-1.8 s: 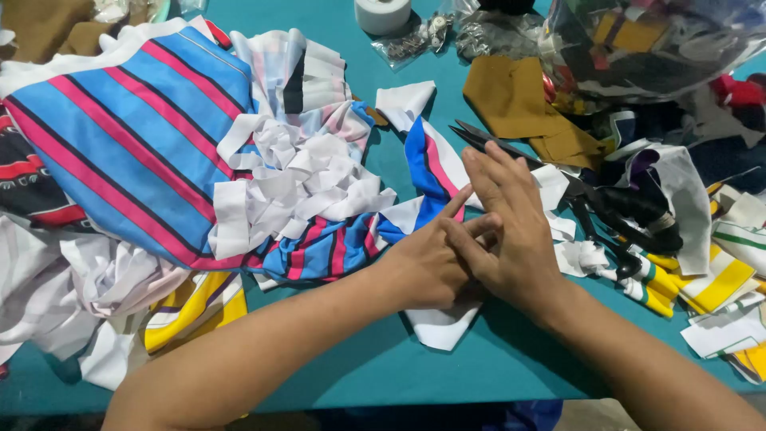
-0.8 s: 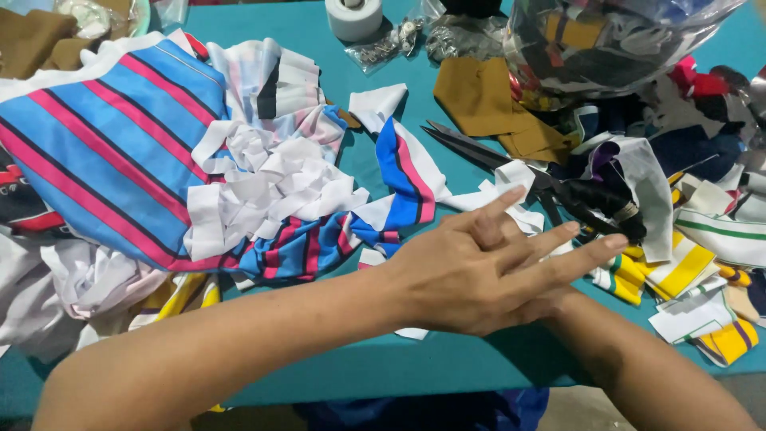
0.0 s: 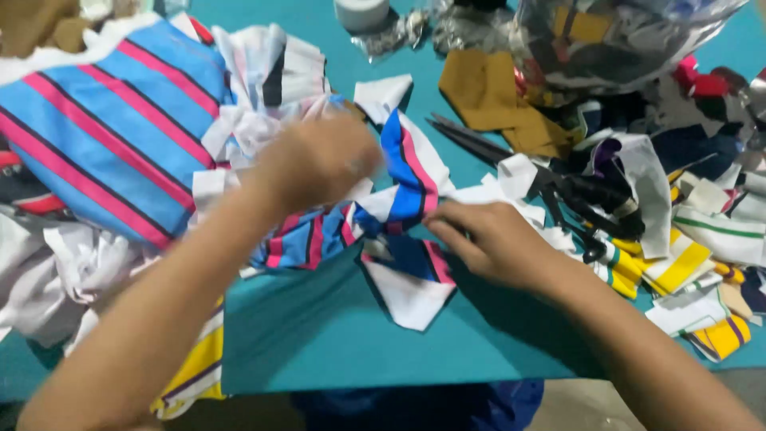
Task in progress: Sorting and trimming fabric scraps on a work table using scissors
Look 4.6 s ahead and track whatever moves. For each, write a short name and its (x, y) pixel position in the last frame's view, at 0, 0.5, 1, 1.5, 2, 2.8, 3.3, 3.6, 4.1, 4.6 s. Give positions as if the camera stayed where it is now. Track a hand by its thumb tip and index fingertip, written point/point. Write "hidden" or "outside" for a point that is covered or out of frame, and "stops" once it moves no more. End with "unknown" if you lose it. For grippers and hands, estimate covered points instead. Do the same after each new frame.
left hand: (387, 146)/(362, 164) (415, 246)/(400, 243) (422, 210)/(421, 198) (421, 208)/(420, 199) (419, 208)/(419, 201) (412, 232)/(429, 220) (495, 223)/(489, 199) (603, 321)/(646, 238) (588, 297)/(591, 270) (418, 160)/(396, 139)
right hand: (430, 222)/(424, 219) (576, 321)/(593, 295) (565, 324)/(583, 319) (432, 391)/(425, 371) (460, 293)/(447, 293) (490, 261)/(483, 223) (533, 236)/(529, 193) (540, 188)/(515, 149) (484, 242)/(471, 184) (564, 208)/(599, 239)

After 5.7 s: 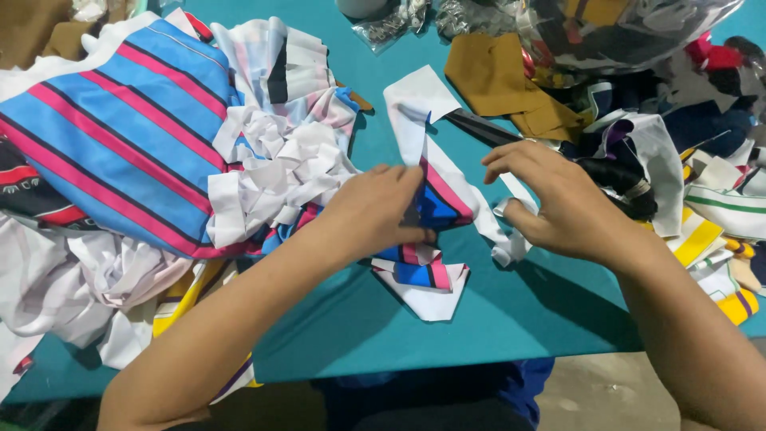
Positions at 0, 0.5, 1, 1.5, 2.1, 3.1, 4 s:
large black scissors: (557, 151) (557, 151) (557, 151) (540, 148) (539, 148) (564, 154) (488, 177)
blue and pink fabric strip with white edging: (440, 206) (436, 222) (435, 188) (438, 201) stops
left hand: (423, 238)/(415, 192) (435, 146)/(416, 133) (392, 66)/(393, 55) (473, 196)/(468, 137) (478, 185)/(481, 178) (520, 161)/(536, 132) (486, 190)/(461, 157)
right hand: (509, 199)/(485, 181) (471, 213)/(461, 215) (470, 211)/(455, 207) (519, 164)/(538, 138) (515, 145)/(530, 143) (614, 106)/(619, 105) (520, 239)/(516, 127)

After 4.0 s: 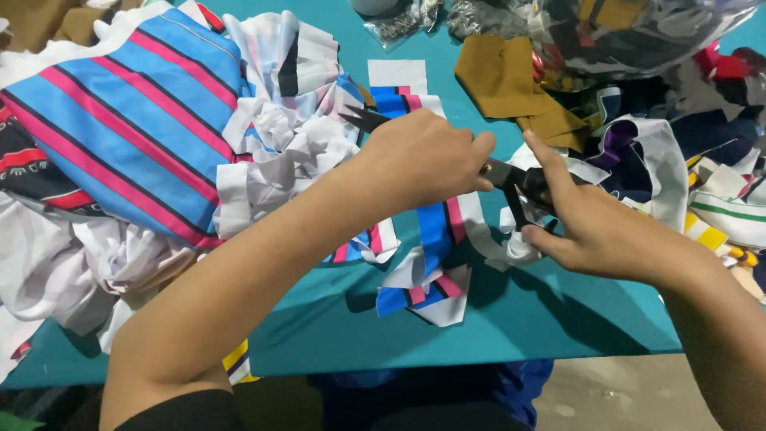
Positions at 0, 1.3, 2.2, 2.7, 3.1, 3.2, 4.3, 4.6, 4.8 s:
large black scissors: (497, 174) (549, 97) (495, 122) (534, 116) (529, 109) (514, 124) (487, 140) (503, 128) (510, 122)
blue and pink fabric strip with white edging: (440, 221) (440, 221) (440, 221) (440, 221) (440, 221) (440, 221) (435, 199) (426, 196) (422, 195)
left hand: (491, 189)/(468, 156) (501, 193)/(497, 174) (514, 230)/(551, 213) (544, 242)/(549, 243) (522, 202)/(544, 192) (472, 184)/(469, 160) (439, 151)/(466, 136) (436, 147)/(458, 126) (438, 149)/(462, 128)
right hand: (524, 239)/(524, 127) (510, 181)/(543, 128) (505, 223)/(493, 153) (508, 198)/(527, 148) (505, 201)/(516, 154) (501, 214)/(509, 170) (470, 220)/(490, 168) (478, 199)/(507, 155) (503, 213)/(500, 170)

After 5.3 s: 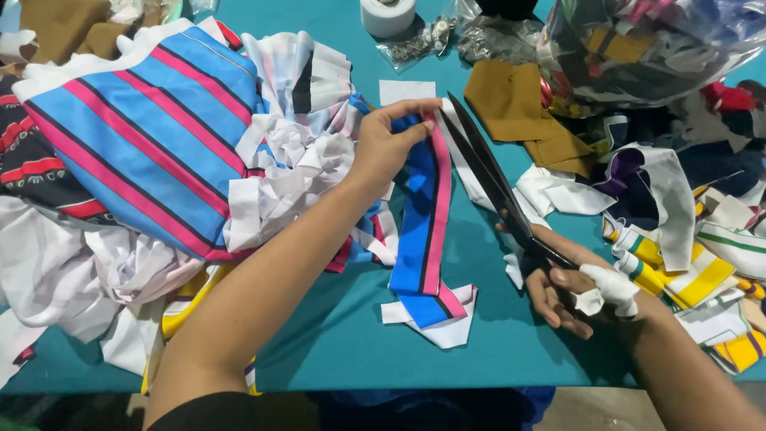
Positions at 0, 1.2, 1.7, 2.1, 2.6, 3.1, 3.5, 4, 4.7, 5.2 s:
large black scissors: (510, 215) (469, 196) (471, 199) (472, 200) stops
left hand: (431, 125)/(441, 104) (448, 145)/(423, 76) (450, 148)/(424, 75) (454, 152)/(428, 76) (453, 152)/(425, 76) (453, 154)/(430, 78) (456, 158)/(431, 80) (458, 161)/(433, 83) (462, 165)/(437, 84) (463, 169)/(441, 87)
right hand: (556, 271)/(508, 224) (489, 256)/(463, 222) (483, 254)/(460, 232) (479, 259)/(459, 234) (473, 264)/(458, 237) (473, 264)/(460, 236) (471, 264)/(459, 236) (474, 266)/(461, 236) (467, 263)/(458, 235) (467, 262)/(459, 235)

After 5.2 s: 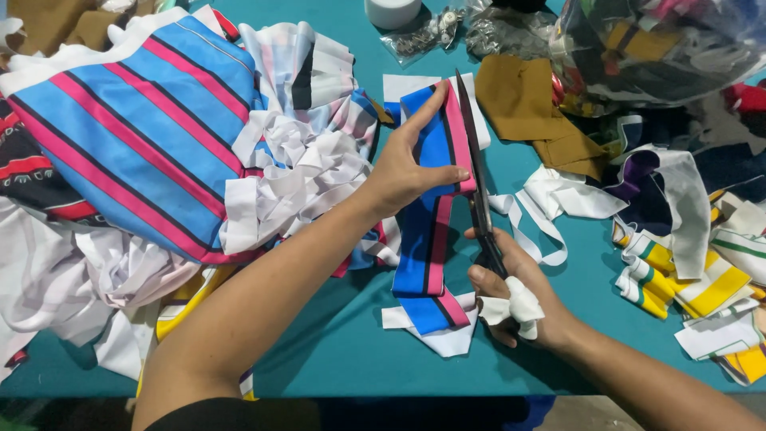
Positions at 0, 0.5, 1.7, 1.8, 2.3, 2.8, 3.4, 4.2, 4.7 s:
large black scissors: (480, 206) (530, 228) (699, 103) (683, 122) (524, 199) (529, 211) (533, 205) (530, 212) (526, 213)
left hand: (467, 172)/(446, 84) (401, 107)/(413, 81) (432, 141)/(467, 130) (431, 150)/(471, 132) (411, 131)/(436, 88) (411, 108)/(424, 73) (414, 128)/(438, 110) (430, 114)/(442, 90) (419, 115)/(423, 73)
right hand: (470, 268)/(461, 238) (538, 309)/(552, 231) (615, 166)/(710, 123) (587, 185)/(673, 134) (579, 257)/(522, 203) (589, 260)/(540, 207) (594, 254)/(544, 204) (593, 266)/(548, 216) (584, 266)/(544, 220)

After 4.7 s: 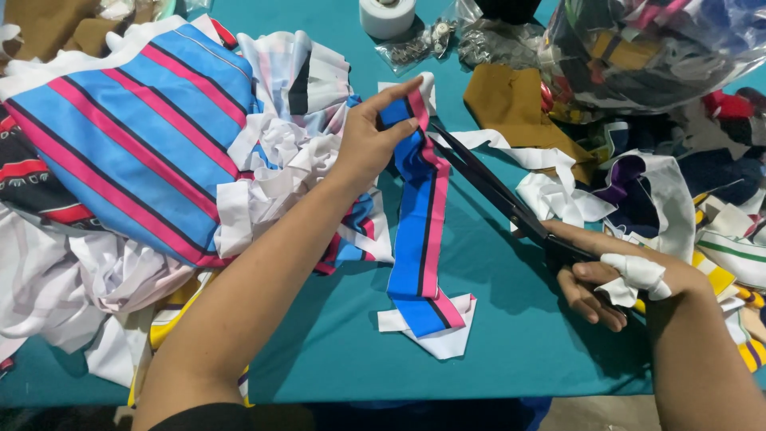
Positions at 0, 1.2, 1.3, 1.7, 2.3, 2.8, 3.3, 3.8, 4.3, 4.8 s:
large black scissors: (522, 217) (520, 216) (515, 216) (493, 214) (476, 209) (463, 203) (465, 205) stops
left hand: (416, 122)/(420, 81) (410, 131)/(427, 92) (417, 124)/(423, 86) (426, 130)/(410, 70) (442, 138)/(423, 73) (440, 142)/(417, 74) (445, 148)/(423, 77) (445, 149)/(424, 76) (446, 152)/(425, 76) (429, 122)/(424, 70)
right hand: (579, 268)/(539, 223) (580, 268)/(539, 225) (573, 265)/(532, 225) (543, 265)/(483, 231) (509, 273)/(466, 229) (474, 263)/(451, 224) (467, 264)/(450, 231) (464, 268)/(448, 229) stops

